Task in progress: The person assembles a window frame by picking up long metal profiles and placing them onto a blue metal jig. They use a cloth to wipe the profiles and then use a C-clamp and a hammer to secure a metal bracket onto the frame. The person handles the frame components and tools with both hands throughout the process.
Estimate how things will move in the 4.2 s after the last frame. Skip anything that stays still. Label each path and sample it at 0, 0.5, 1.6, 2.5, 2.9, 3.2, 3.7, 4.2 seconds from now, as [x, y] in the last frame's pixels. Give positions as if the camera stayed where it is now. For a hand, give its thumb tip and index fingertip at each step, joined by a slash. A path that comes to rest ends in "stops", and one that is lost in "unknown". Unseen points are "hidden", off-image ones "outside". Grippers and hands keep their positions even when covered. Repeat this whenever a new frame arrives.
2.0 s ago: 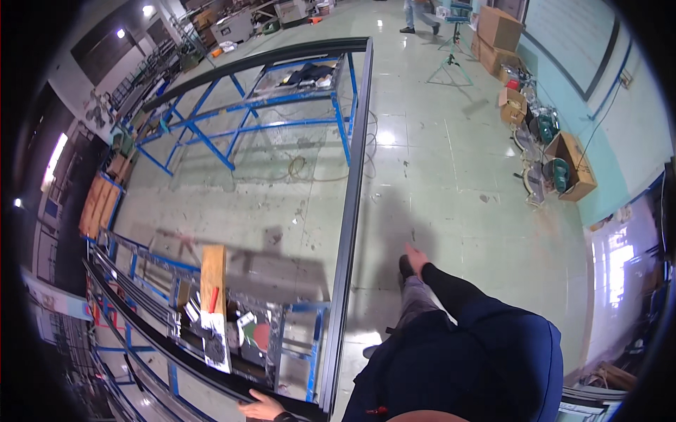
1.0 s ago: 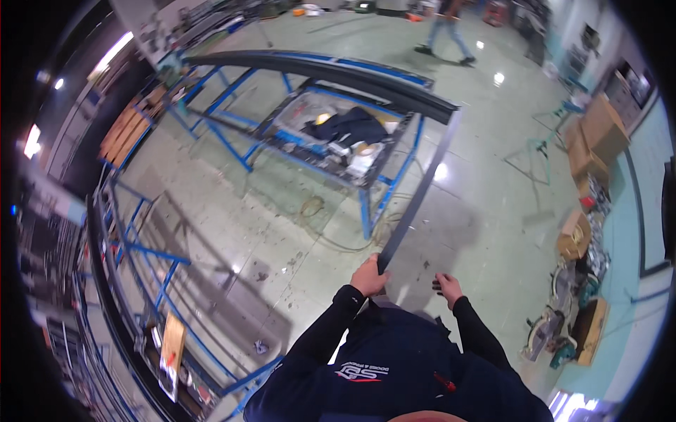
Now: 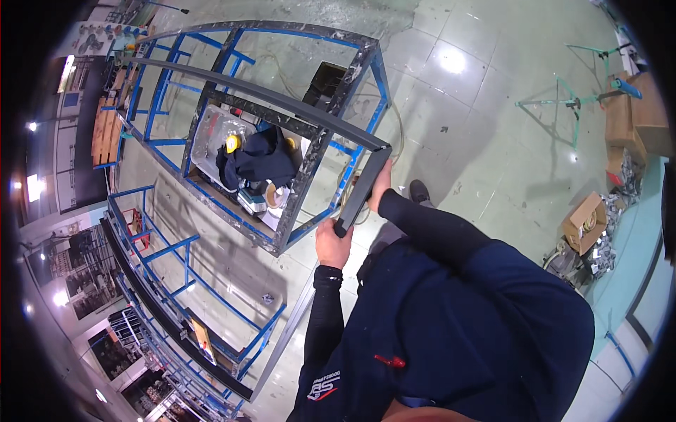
large dark three-sided window frame: [320, 269] [310, 272] [298, 279] [310, 290] [305, 290] [308, 297] [298, 306] [298, 306]
left hand: [352, 229]/[336, 224] [356, 222]/[342, 219] [381, 249]/[391, 245] [371, 225]/[367, 199] [373, 229]/[366, 204] [370, 212]/[368, 195] [408, 190]/[414, 201] [402, 212]/[408, 219]
right hand: [395, 157]/[365, 166] [375, 69]/[374, 85] [339, 140]/[335, 127] [346, 142]/[334, 126] [346, 138]/[334, 123] [348, 136]/[340, 130] [342, 133]/[333, 122] [345, 115]/[345, 119]

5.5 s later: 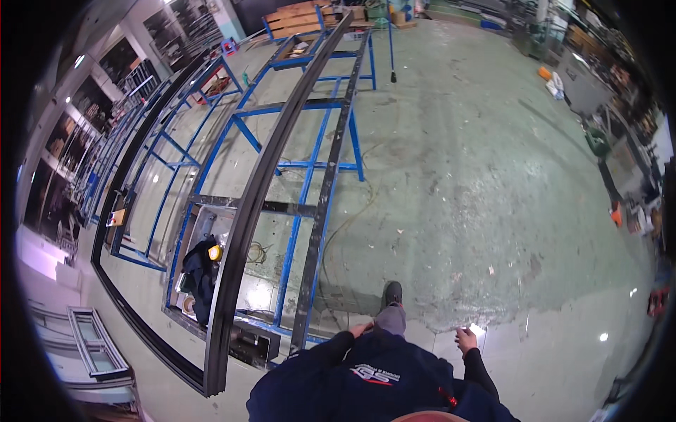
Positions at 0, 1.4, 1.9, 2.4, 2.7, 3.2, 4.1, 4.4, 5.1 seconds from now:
left hand: [374, 326]/[373, 328] [424, 68]/[421, 74] [397, 37]/[398, 40] [374, 11]/[376, 13] [360, 11]/[360, 13] [316, 18]/[317, 19] [269, 49]/[271, 51] [237, 60]/[239, 63] [172, 108]/[168, 113]
right hand: [458, 330]/[459, 331] [471, 108]/[473, 113] [445, 42]/[445, 44] [417, 46]/[419, 47] [388, 31]/[391, 33] [334, 18]/[336, 18] [236, 49]/[236, 51] [231, 59]/[230, 61] [177, 94]/[175, 97]

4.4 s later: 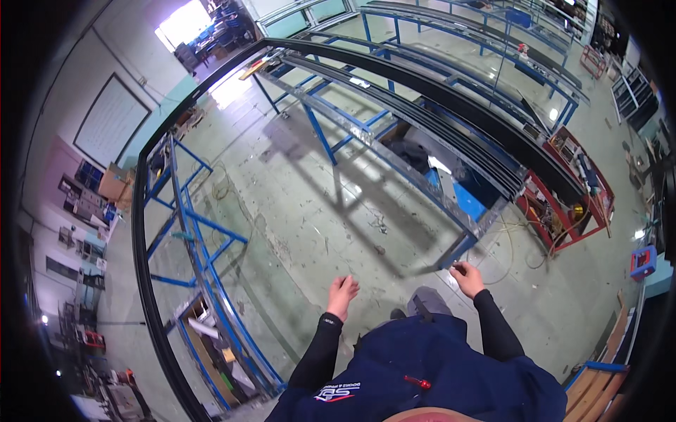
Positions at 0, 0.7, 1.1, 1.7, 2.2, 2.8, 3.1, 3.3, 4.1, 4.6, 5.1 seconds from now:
long dark metal profile with label: [364, 85] [364, 85] [363, 88] [358, 84] [359, 89] [349, 47] [364, 11] outside hidden outside outside
left hand: [350, 277]/[352, 279] [361, 96]/[355, 89] [358, 93]/[358, 86] [338, 79]/[332, 77] [333, 78]/[341, 83] [315, 32]/[329, 33] [336, 15]/[357, 9] outside unknown
right hand: [451, 270]/[454, 266] [376, 99]/[384, 94] [355, 98]/[369, 93] [374, 94]/[386, 91] [376, 98]/[393, 99] [364, 57]/[378, 43] [362, 15]/outside unknown

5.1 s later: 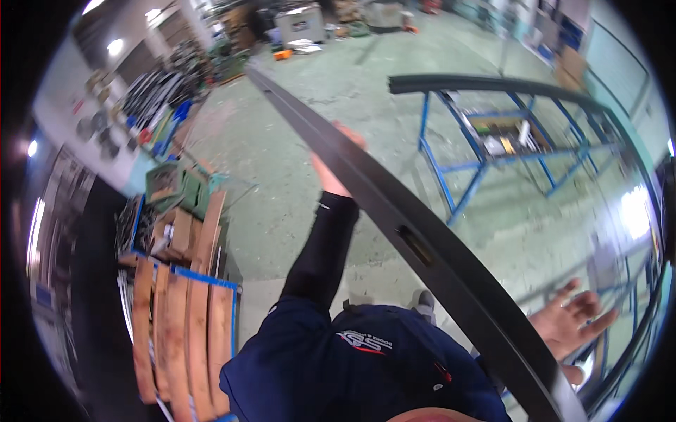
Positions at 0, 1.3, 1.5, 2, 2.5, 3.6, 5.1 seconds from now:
long dark metal profile with label: [465, 290] [392, 362] [394, 347] [406, 301] [422, 295] [433, 291] [445, 294]
left hand: [330, 131]/[338, 133] [355, 177]/[365, 182] [356, 176]/[370, 184] [371, 163]/[385, 170] [388, 172]/[398, 180] [412, 184]/[420, 199] [415, 164]/[424, 175]
right hand: [581, 379]/[613, 339] outside outside [433, 400]/[441, 390] [442, 404]/[453, 385] [444, 406]/[451, 389] [455, 395]/[466, 371]

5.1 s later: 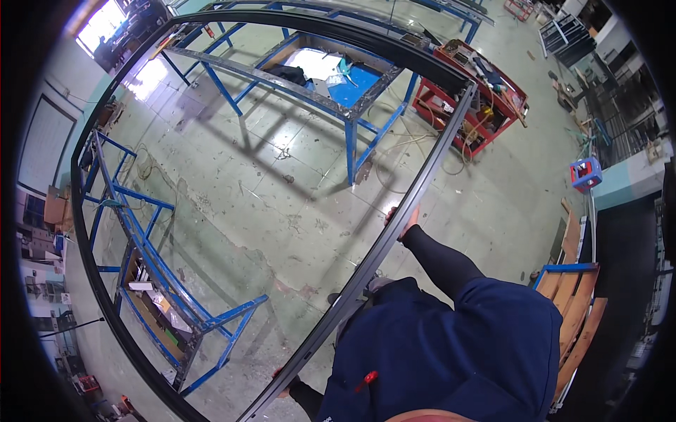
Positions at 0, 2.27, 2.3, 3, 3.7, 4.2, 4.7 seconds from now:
large dark three-sided window frame: [120, 74] [120, 74] [120, 74] [76, 284] [77, 287] [78, 279] [79, 279]
long dark metal profile with label: [352, 292] [279, 379] [280, 380] [274, 393] [273, 393] stops
left hand: [269, 390]/[270, 378] outside outside outside stops
right hand: [421, 196]/[395, 209] [272, 412]/[263, 401] [272, 411]/[263, 401] [274, 411]/[267, 401] [272, 412]/[266, 400] stops

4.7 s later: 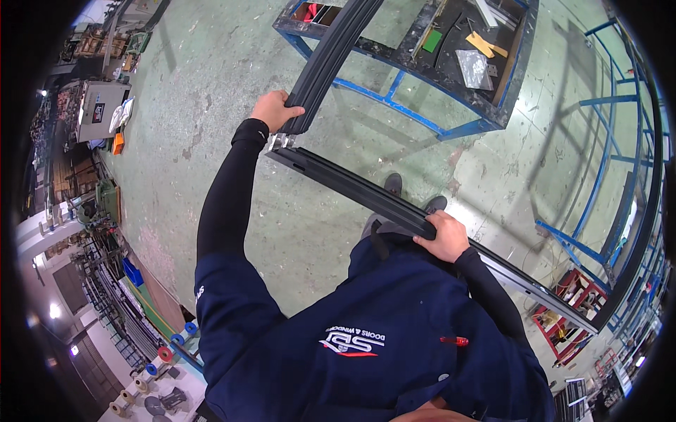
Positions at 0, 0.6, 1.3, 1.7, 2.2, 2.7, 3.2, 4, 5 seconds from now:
long dark metal profile with label: [467, 246] [473, 238] [526, 254] [547, 273] [565, 299] [577, 310] stops
left hand: [302, 111]/[283, 107] [309, 99]/[294, 83] [525, 279]/[545, 266] [560, 297]/[571, 288] [577, 321]/[584, 312] [585, 329]/[588, 319] [590, 327]/[587, 326] [569, 325]/[565, 316] [532, 340]/[524, 337]
right hand: [418, 238]/[429, 221] [426, 229]/[438, 208] [511, 328]/[513, 335] [534, 344]/[531, 344] [578, 351]/[574, 349] [610, 315]/[605, 304] [611, 313]/[606, 301] [588, 334]/[586, 338] [582, 344]/[578, 346]

